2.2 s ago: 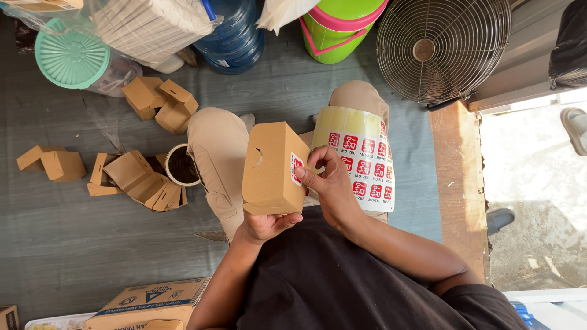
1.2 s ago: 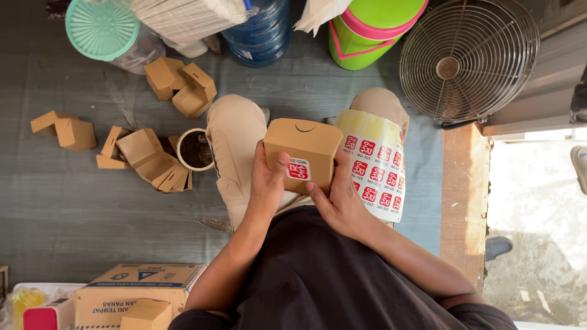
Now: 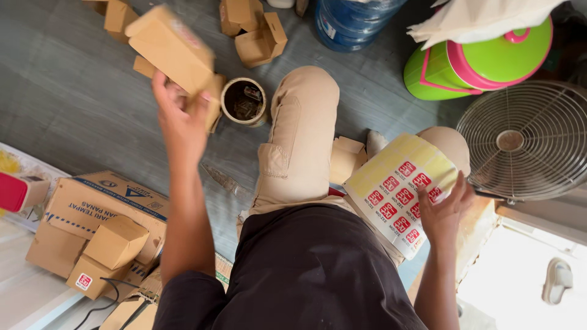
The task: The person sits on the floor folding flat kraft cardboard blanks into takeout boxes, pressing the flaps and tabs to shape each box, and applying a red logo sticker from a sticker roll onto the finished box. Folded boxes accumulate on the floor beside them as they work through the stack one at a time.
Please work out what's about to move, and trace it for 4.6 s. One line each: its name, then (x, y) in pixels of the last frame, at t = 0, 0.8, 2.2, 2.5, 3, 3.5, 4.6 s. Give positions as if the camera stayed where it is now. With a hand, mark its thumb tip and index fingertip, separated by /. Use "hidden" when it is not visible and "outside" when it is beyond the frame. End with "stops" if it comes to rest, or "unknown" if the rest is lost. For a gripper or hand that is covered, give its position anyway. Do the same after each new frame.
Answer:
kraft takeout box with red sticker: (174, 53) (218, 91) stops
kraft cardboard box blank: (347, 160) (347, 160) (386, 126) (371, 137) (334, 161) (310, 161) (304, 159)
sheet of red logo stickers: (400, 192) (421, 183) (428, 208) (419, 212) (419, 208) (416, 204) (415, 212)
left hand: (214, 93)/(171, 62) (395, 103)/(395, 97) (399, 104)/(407, 103) (324, 131)/(321, 122) (289, 218)/(298, 213) (292, 188)/(290, 172) (266, 155)/(242, 128)
right hand: (419, 186)/(464, 169) (442, 168)/(491, 157) (446, 200)/(483, 190) (441, 213)/(477, 207) (455, 197)/(475, 192) (454, 195)/(479, 191) (404, 217)/(463, 211)

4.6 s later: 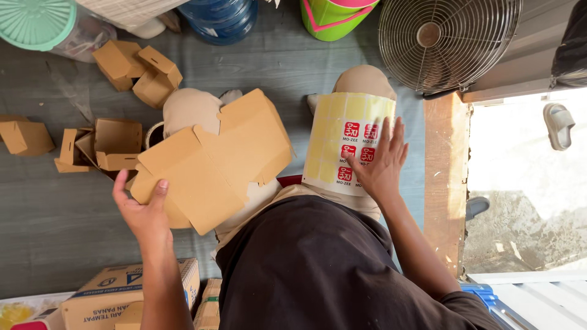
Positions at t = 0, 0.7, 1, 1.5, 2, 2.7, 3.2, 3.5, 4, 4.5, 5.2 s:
kraft cardboard box blank: (215, 158) (251, 114) (283, 105) (268, 83) (257, 89) (274, 90) (309, 74) (344, 69) (361, 77) (336, 86) (302, 84)
sheet of red logo stickers: (350, 144) (365, 147) stops
left hand: (165, 178)/(128, 166) (245, 207)/(251, 195) (273, 224)/(266, 205) (265, 169)/(274, 150) (248, 149)/(256, 133) (220, 165)/(229, 148) (269, 177)/(270, 158) (272, 144)/(263, 141) (275, 140)/(268, 137) (278, 153)/(265, 139) (267, 145)/(256, 128)
right hand: (344, 155)/(389, 117) (313, 180)/(286, 141) (305, 144)/(309, 117) (284, 171)/(300, 125) (297, 139)/(275, 137) (282, 166)/(271, 145) (289, 135)/(288, 114) (282, 138)/(273, 124) (289, 131)/(279, 123) (284, 135)/(275, 129) (283, 135)/(270, 119)

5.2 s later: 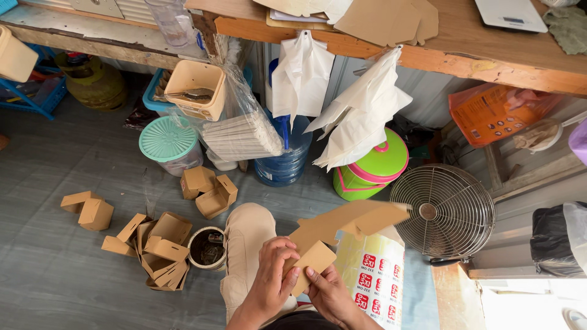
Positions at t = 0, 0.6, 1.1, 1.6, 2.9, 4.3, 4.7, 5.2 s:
kraft cardboard box blank: (330, 234) (322, 228) (318, 234) (351, 236) (271, 247) (287, 258) stops
left hand: (300, 269)/(296, 255) (296, 272)/(292, 260) (291, 272)/(289, 262) (291, 268)/(283, 266) (286, 284)/(274, 254) (280, 314)/(280, 305) (284, 319)/(284, 308) (291, 308)/(290, 300)
right hand: (310, 267)/(302, 253) (296, 270)/(289, 262) (298, 269)/(293, 255) (302, 259)/(293, 256) (296, 297)/(287, 279) (297, 297)/(299, 305) (299, 299)/(297, 308) (305, 297)/(301, 304)

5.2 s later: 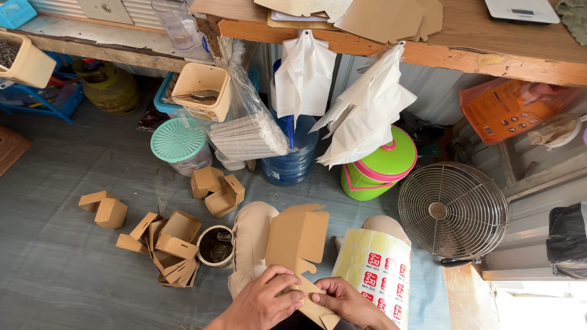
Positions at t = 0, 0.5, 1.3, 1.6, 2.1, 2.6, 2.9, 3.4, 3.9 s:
kraft cardboard box blank: (298, 257) (302, 262) (300, 262) (299, 261) (300, 260) (304, 260) (324, 258) (323, 266) (319, 262)
left hand: (299, 307)/(298, 299) (307, 310)/(305, 300) (305, 316)/(302, 305) (305, 316)/(299, 301) (315, 309)/(308, 300) (312, 307)/(309, 296) (318, 293)/(312, 252) (320, 310)/(292, 244) (264, 266)/(276, 253)
right hand: (313, 296)/(309, 304) (315, 300)/(310, 304) (312, 306)/(303, 312) (311, 305)/(301, 311) (317, 307)/(304, 304) (315, 302)/(302, 305) (326, 287)/(312, 274) (336, 274)/(318, 258) (293, 313)/(298, 301)

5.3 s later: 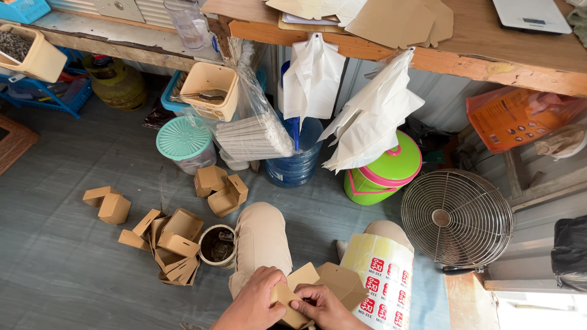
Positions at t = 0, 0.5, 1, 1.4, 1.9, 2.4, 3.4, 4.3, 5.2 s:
kraft cardboard box blank: (317, 289) (321, 286) (325, 284) (294, 276) (306, 253) (308, 254) (304, 260) (311, 271) (282, 250)
left hand: (280, 306)/(282, 285) (287, 308)/(276, 285) (289, 302)/(286, 282) (296, 302)/(289, 276) (292, 283)/(283, 280) (290, 271)/(281, 272) (292, 293)/(274, 240) (276, 286)/(284, 228) (275, 250)/(283, 247)
right hand: (292, 305)/(292, 308) (292, 306)/(286, 310) (290, 308)/(297, 313) (307, 281)/(299, 270) (313, 273)/(313, 260) (313, 275)/(308, 262) (315, 283)/(310, 264) (301, 311)/(304, 273) (309, 319)/(306, 281)

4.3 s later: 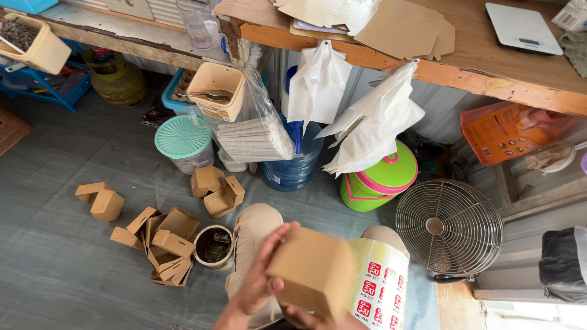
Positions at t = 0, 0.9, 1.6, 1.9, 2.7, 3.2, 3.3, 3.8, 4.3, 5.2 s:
kraft cardboard box blank: (312, 272) (282, 252) (289, 256) (313, 249) (319, 233) (340, 245) (336, 245) (330, 254) (333, 250) (325, 258)
left hand: (280, 285)/(288, 229) (276, 252)/(282, 249) (279, 258)/(284, 255) (295, 261)/(297, 251) (267, 267)/(280, 248) (300, 297)/(304, 282) (305, 284)/(302, 276) (297, 270)/(290, 271) (303, 271)/(296, 269) (300, 282)/(290, 258)
right hand: (299, 313)/(304, 275) (306, 321)/(306, 283) (308, 280)/(303, 275) (324, 257)/(320, 265) (320, 271)/(312, 271) (325, 268)/(321, 257) (321, 269)/(317, 259) (318, 270)/(311, 261) (319, 268)/(311, 260) (316, 276)/(306, 265)

